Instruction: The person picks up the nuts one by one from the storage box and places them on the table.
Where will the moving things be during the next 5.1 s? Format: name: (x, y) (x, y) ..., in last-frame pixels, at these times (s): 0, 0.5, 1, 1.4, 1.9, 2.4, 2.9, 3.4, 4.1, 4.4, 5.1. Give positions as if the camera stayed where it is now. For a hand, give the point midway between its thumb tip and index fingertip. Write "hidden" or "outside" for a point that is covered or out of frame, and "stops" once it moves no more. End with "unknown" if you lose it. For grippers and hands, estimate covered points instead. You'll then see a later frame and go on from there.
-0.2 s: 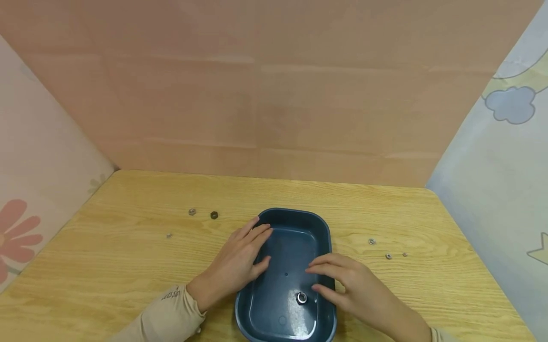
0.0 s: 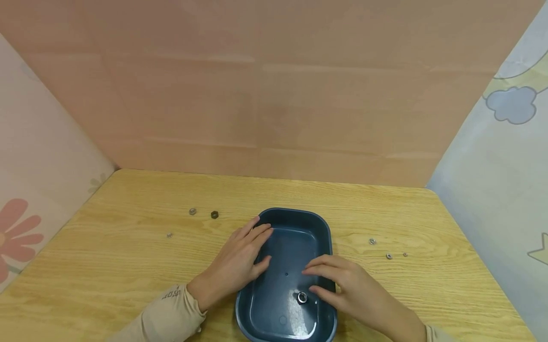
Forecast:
large silver nut: (302, 297) (302, 297) (302, 297) (302, 297) (302, 297) (302, 297) (303, 296) (300, 291) (298, 284) (299, 281) (333, 248)
right hand: (310, 286) (301, 290) (297, 297) (299, 302) (302, 304) (304, 306) (305, 304) (303, 300) (300, 292) (302, 287) (339, 253)

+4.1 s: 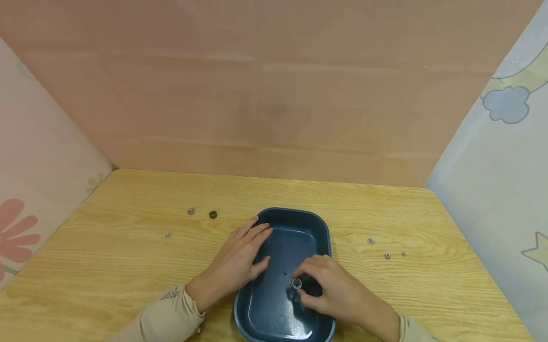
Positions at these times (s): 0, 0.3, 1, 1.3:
large silver nut: (296, 283) (297, 280) (332, 247) (344, 237)
right hand: (298, 292) (300, 287) (337, 252) (351, 242)

